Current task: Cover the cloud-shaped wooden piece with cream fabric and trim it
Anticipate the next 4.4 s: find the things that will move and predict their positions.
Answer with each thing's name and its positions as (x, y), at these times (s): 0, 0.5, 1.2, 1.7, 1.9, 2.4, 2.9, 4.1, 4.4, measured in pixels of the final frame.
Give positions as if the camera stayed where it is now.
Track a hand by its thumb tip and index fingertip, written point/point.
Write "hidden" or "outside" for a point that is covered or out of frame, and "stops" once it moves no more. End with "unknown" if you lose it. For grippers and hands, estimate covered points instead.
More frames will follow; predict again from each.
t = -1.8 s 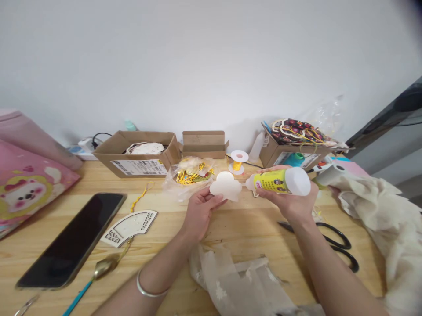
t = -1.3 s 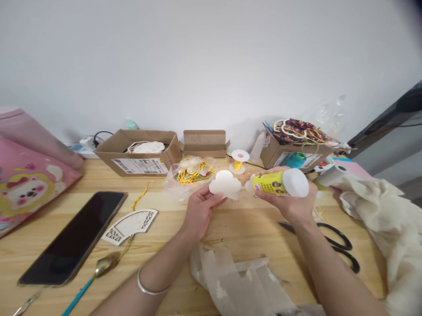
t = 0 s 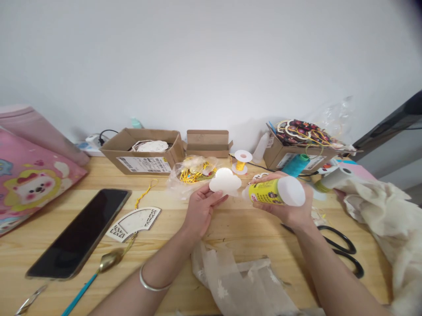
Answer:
cloud-shaped wooden piece: (226, 182) (228, 183) (228, 190) (232, 194) (231, 194) (233, 195) (234, 197) (234, 202) (235, 203)
glue bottle with yellow label: (273, 191) (281, 179) (280, 183) (268, 193) (268, 192) (271, 190) (269, 190) (264, 192) (278, 185)
left hand: (224, 190)/(224, 181) (226, 192)/(226, 181) (229, 195)/(226, 184) (233, 198)/(233, 190) (232, 198)/(233, 190) (233, 199)/(235, 193) (235, 201)/(236, 194) (236, 205)/(237, 201) (236, 204)/(236, 201)
right hand: (253, 203)/(260, 182) (261, 184)/(273, 168) (259, 186)/(276, 171) (246, 198)/(261, 179) (245, 199)/(260, 180) (249, 193)/(263, 178) (247, 196)/(261, 181) (243, 202)/(255, 182) (255, 188)/(271, 173)

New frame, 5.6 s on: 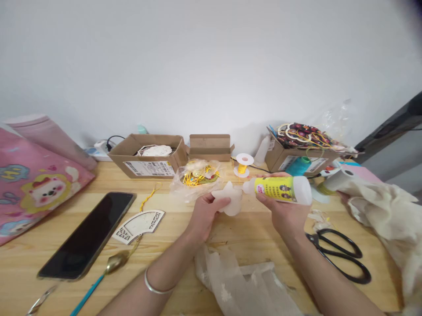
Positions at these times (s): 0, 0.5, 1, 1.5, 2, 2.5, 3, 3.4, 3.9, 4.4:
glue bottle with yellow label: (278, 189) (272, 191) (274, 190) (275, 189) (272, 187) (270, 191) (273, 186) (275, 187) (286, 184) (274, 178)
left hand: (231, 198)/(231, 192) (234, 202)/(234, 195) (235, 203)/(236, 200) (234, 202)/(234, 198) (234, 202)/(235, 199) (235, 202)/(235, 199) (235, 202)/(235, 198) (233, 201)/(234, 196) (234, 201)/(233, 195) (231, 198)/(231, 190)
right hand: (256, 194)/(272, 177) (251, 197)/(261, 180) (252, 195)/(267, 179) (253, 195)/(266, 179) (253, 194)/(267, 178) (250, 198)/(264, 180) (253, 193)/(266, 178) (253, 194)/(266, 179) (265, 185)/(283, 173) (267, 178)/(269, 175)

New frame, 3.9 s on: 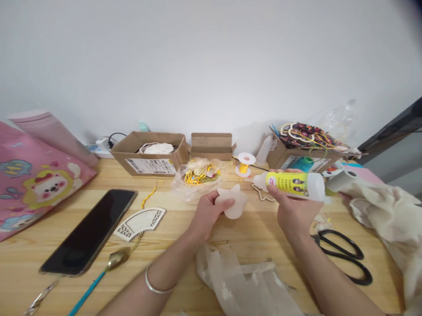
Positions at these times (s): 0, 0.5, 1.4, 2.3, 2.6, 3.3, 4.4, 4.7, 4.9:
glue bottle with yellow label: (289, 183) (276, 178) (291, 174) (274, 189) (275, 190) (276, 187) (272, 191) (273, 190) (267, 194)
left hand: (236, 200)/(235, 194) (233, 197)/(232, 189) (237, 202)/(236, 196) (239, 204)/(236, 198) (240, 205)/(237, 199) (232, 198)/(230, 192) (239, 204)/(237, 199) stops
right hand: (268, 184)/(286, 173) (270, 178)/(272, 175) (286, 170)/(290, 168) (253, 196)/(267, 180) (254, 195)/(268, 180) (257, 194)/(271, 178) (252, 198)/(264, 181) (252, 197)/(266, 180) (246, 202)/(259, 184)

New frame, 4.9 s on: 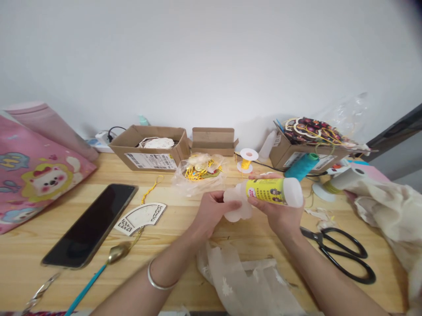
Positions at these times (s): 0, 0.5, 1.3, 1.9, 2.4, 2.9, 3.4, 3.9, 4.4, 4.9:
cloud-shaped wooden piece: (237, 205) (236, 205) (235, 201) (236, 201) (228, 194) (221, 185) (221, 184) (225, 187) (226, 190) (233, 201)
glue bottle with yellow label: (270, 190) (269, 191) (272, 187) (282, 184) (285, 183) (298, 176) (358, 174) (318, 194) (310, 189) (303, 185)
left hand: (242, 203)/(240, 198) (241, 203)/(240, 197) (240, 200)/(238, 195) (240, 199)/(237, 195) (233, 192)/(230, 186) (224, 183)/(221, 177) (224, 185)/(222, 178) (228, 189)/(228, 178) (228, 192)/(227, 182) (238, 205)/(232, 191)
right hand: (248, 199)/(262, 180) (245, 204)/(260, 182) (253, 193)/(268, 176) (262, 185)/(277, 171) (261, 188)/(275, 173) (270, 180)/(284, 170) (332, 179)/(343, 162) (315, 188)/(307, 188) (293, 189)/(288, 189) (244, 208)/(242, 208)

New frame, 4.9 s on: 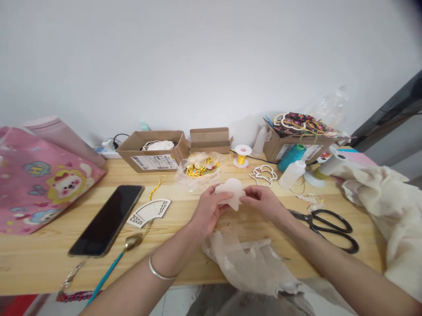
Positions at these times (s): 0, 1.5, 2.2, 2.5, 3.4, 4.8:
cloud-shaped wooden piece: (231, 192) (235, 206) stops
sheer cream fabric piece: (251, 265) (264, 238) (246, 234) (246, 234) (254, 232) (253, 243)
left hand: (233, 193)/(228, 183) (241, 243)/(248, 233) (220, 208)/(219, 212) (215, 206)/(216, 212) (224, 232)/(225, 208) (229, 210)/(222, 211)
right hand: (240, 197)/(238, 198) (275, 205)/(276, 209) (249, 210)/(250, 221) (254, 206)/(250, 216) (250, 210)/(253, 213) (244, 207)/(247, 211)

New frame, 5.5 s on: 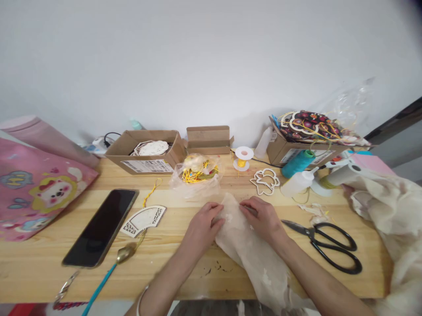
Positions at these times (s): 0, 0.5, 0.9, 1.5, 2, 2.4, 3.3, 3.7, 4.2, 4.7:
sheer cream fabric piece: (251, 249) (252, 250) (252, 250) (253, 250) (254, 251) (253, 258) (261, 272) stops
left hand: (222, 218)/(228, 207) (222, 219)/(227, 207) (222, 220)/(227, 209) (223, 219)/(228, 212) (224, 219)/(227, 215) (218, 221)/(223, 212) (235, 238)/(232, 206) (239, 243)/(233, 206) (232, 226)/(230, 202) (231, 240)/(233, 207)
right hand: (243, 206)/(239, 208) (245, 207)/(241, 203) (245, 207)/(241, 203) (245, 208)/(241, 203) (252, 213)/(247, 201) (234, 252)/(228, 216) (236, 246)/(232, 213) (235, 236)/(228, 207) (237, 256)/(223, 224) (266, 209)/(251, 208)

